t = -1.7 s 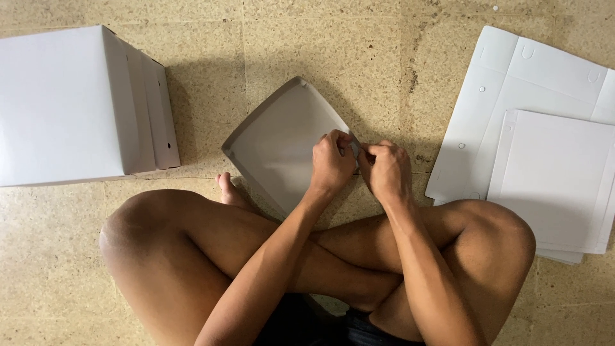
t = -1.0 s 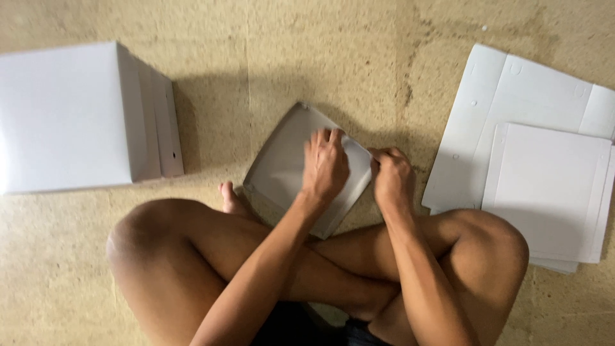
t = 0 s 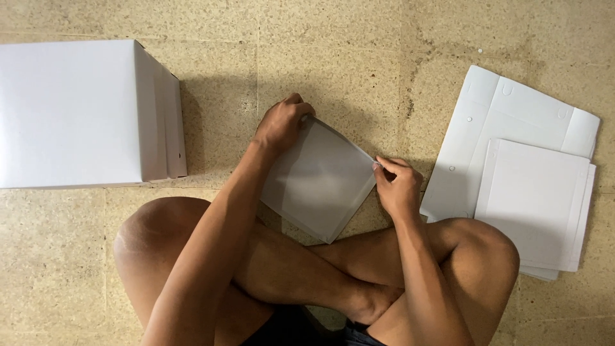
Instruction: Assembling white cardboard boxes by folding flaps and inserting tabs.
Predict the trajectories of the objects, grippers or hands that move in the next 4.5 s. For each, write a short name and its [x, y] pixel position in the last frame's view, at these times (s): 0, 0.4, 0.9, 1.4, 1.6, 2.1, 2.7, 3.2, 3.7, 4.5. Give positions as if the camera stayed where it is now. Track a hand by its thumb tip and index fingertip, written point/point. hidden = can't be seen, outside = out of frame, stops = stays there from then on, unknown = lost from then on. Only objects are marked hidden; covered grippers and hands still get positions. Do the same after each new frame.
shallow folded cardboard lid: [313, 178] [317, 175] [320, 172] [342, 110] [361, 123] stops
large cardboard box blank with holes: [509, 135] [509, 135] [509, 135] [509, 135] [509, 135] [509, 135] [509, 135] [509, 135] [517, 145] [518, 153]
stack of small white cardboard sheets: [534, 204] [534, 204] [534, 204] [534, 204] [534, 204] [534, 204] [534, 204] [538, 219] [533, 214] [529, 209]
left hand: [304, 123]/[312, 115] [294, 119]/[295, 101] [287, 128]/[288, 127] [298, 104]/[288, 96] [340, 108]/[335, 84] [454, 176]/[437, 143] [471, 121]/[481, 77] [478, 115]/[493, 77] [473, 160]/[463, 133] [493, 143]/[486, 136]
right hand: [377, 166]/[376, 156] [375, 168]/[377, 156] [384, 164]/[384, 156] [424, 167]/[441, 163] [460, 180]/[473, 174] [559, 220]/[584, 216] [564, 228]/[588, 234] [562, 229]/[592, 236] [566, 230]/[597, 238] [563, 222]/[585, 233]

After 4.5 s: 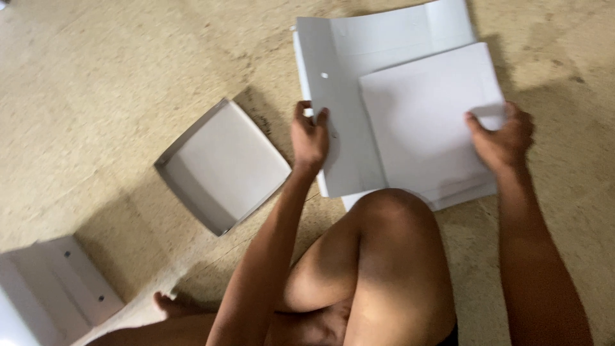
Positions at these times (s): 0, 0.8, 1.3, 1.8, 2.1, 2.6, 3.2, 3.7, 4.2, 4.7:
large cardboard box blank with holes: [363, 96] [328, 101] [297, 103] [275, 93] [186, 101] [196, 162] stops
large cardboard box blank with holes: hidden [261, 77] [215, 81] [265, 205] [265, 205] [265, 205] [296, 88] [304, 92] [371, 107] [374, 121]
stack of small white cardboard sheets: [434, 125] [441, 117] [436, 123] [446, 124] [446, 124] [446, 124] [449, 113] [456, 102] [538, 46] [478, 98]
left hand: [321, 112]/[317, 108] [285, 111]/[285, 99] [246, 105]/[246, 96] [219, 77]/[219, 61] [104, 137]/[102, 134] [129, 195]/[83, 199] [327, 164]/[344, 138] [331, 167]/[349, 146] [410, 167]/[430, 147] [340, 148]/[309, 118]
right hand: [468, 117]/[504, 109] [366, 134]/[402, 90] [366, 130]/[401, 93] [378, 133]/[411, 96] [379, 137]/[407, 100] [403, 110]/[431, 87] [502, 102]/[520, 108] [516, 96]/[535, 94] outside [533, 97]/[538, 99]

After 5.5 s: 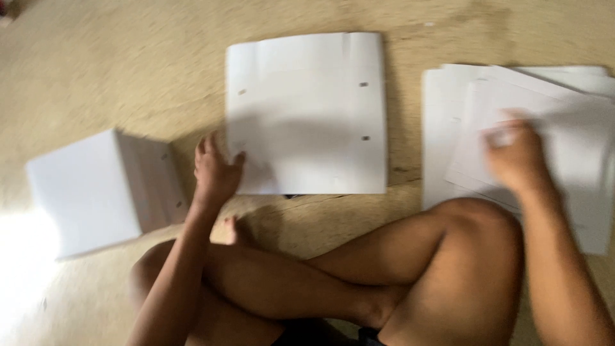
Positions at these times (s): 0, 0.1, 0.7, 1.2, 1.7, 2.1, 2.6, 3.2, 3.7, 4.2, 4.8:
shallow folded cardboard lid: [299, 173] [299, 173] [299, 173] [286, 158] [165, 109] stops
large cardboard box blank with holes: [307, 115] [314, 115] [310, 128] [404, 2] [308, 163] [329, 151] [325, 154] [327, 164] [320, 179] [319, 176] [330, 115]
left hand: [249, 157]/[220, 134] [237, 160]/[212, 159] [198, 153]/[218, 148] [246, 179]/[253, 177] [191, 130]/[216, 129] [258, 150]/[240, 132] [280, 124]/[273, 89] [265, 121]/[270, 110] [276, 149]/[289, 128] [281, 156]/[280, 125] [250, 89]/[255, 67]
right hand: [492, 139]/[511, 122] [428, 147]/[439, 129] [422, 167]/[401, 119] [495, 50]/[511, 66] [372, 105]/[395, 104] [378, 94]/[383, 85] [334, 112]/[325, 63] [346, 101]/[338, 96] [326, 133]/[318, 118] [329, 138]/[314, 118] [377, 49]/[383, 49]

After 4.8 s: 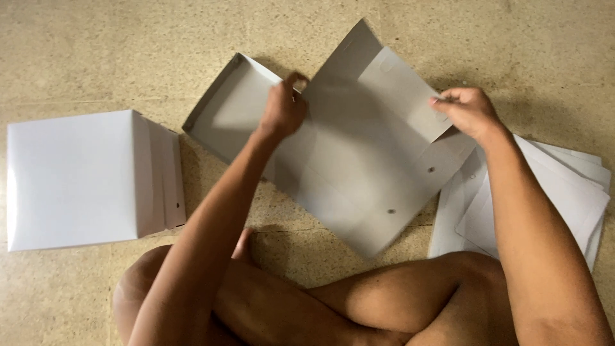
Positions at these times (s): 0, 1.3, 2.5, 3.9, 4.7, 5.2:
large cardboard box blank with holes: [365, 149] [357, 209] [342, 170] [344, 208] [342, 188] [341, 164]
left hand: [300, 105]/[311, 86] [309, 188]/[337, 169] [307, 120]/[320, 95] [271, 150]/[274, 129] [271, 154]/[251, 117] [316, 106]/[326, 91]
right hand: [433, 104]/[436, 105] [371, 177]/[358, 143] [403, 156]/[419, 132] [369, 146]/[365, 139] [396, 124]/[393, 119] [398, 114]/[407, 71]

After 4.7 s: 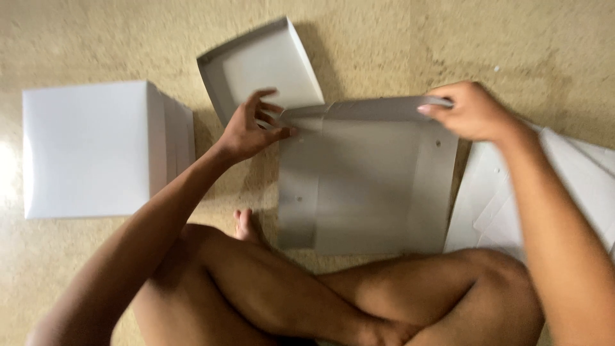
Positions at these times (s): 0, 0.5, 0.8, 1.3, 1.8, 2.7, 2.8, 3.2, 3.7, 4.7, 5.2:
large cardboard box blank with holes: [365, 175] [366, 149] [375, 168] [367, 186] [372, 202] [382, 170] [386, 142] [378, 146] [367, 166] [357, 172] [350, 171]
left hand: [295, 133]/[277, 94] [345, 87]/[357, 72] [328, 121]/[331, 100] [329, 140]/[343, 114] [325, 156]/[341, 143] [307, 125]/[276, 98] [310, 150]/[272, 110] [310, 142]/[287, 135] [303, 167]/[283, 142] [374, 87]/[376, 87] [373, 78]/[389, 81]
right hand: [429, 111]/[425, 106] [434, 99]/[447, 54] [432, 103]/[435, 103] [417, 139]/[416, 109] [412, 151]/[394, 135] [438, 99]/[437, 96] [473, 86]/[465, 80] [487, 147]/[481, 153] [436, 151]/[438, 135] [437, 136]/[430, 118] [425, 138]/[407, 113]

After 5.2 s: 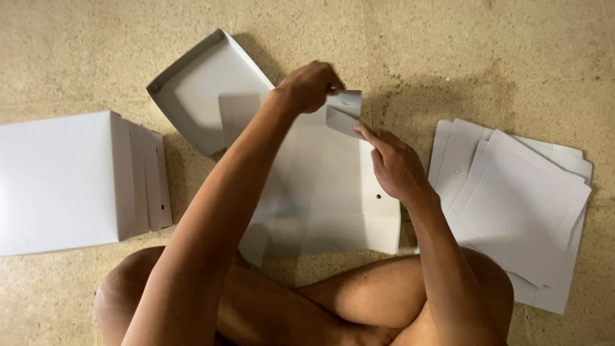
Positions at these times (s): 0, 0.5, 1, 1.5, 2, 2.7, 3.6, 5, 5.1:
large cardboard box blank with holes: [312, 183] [295, 175] [336, 165] [302, 147] [293, 157] [287, 169] [275, 168] stops
left hand: [327, 91]/[343, 92] [371, 158]/[378, 131] [314, 248]/[336, 238] [323, 207]/[317, 211] [332, 202]/[335, 199] [337, 214]/[327, 187] [312, 181]/[323, 190] [315, 205]/[318, 207] [314, 207]/[314, 205]
right hand: [377, 148]/[359, 125] [387, 188]/[386, 202] [385, 223]/[387, 224] [362, 214]/[379, 192] [349, 214]/[347, 214] [355, 194]/[366, 179] [322, 197]/[317, 186] [329, 217]/[332, 226] [331, 215]/[333, 219]

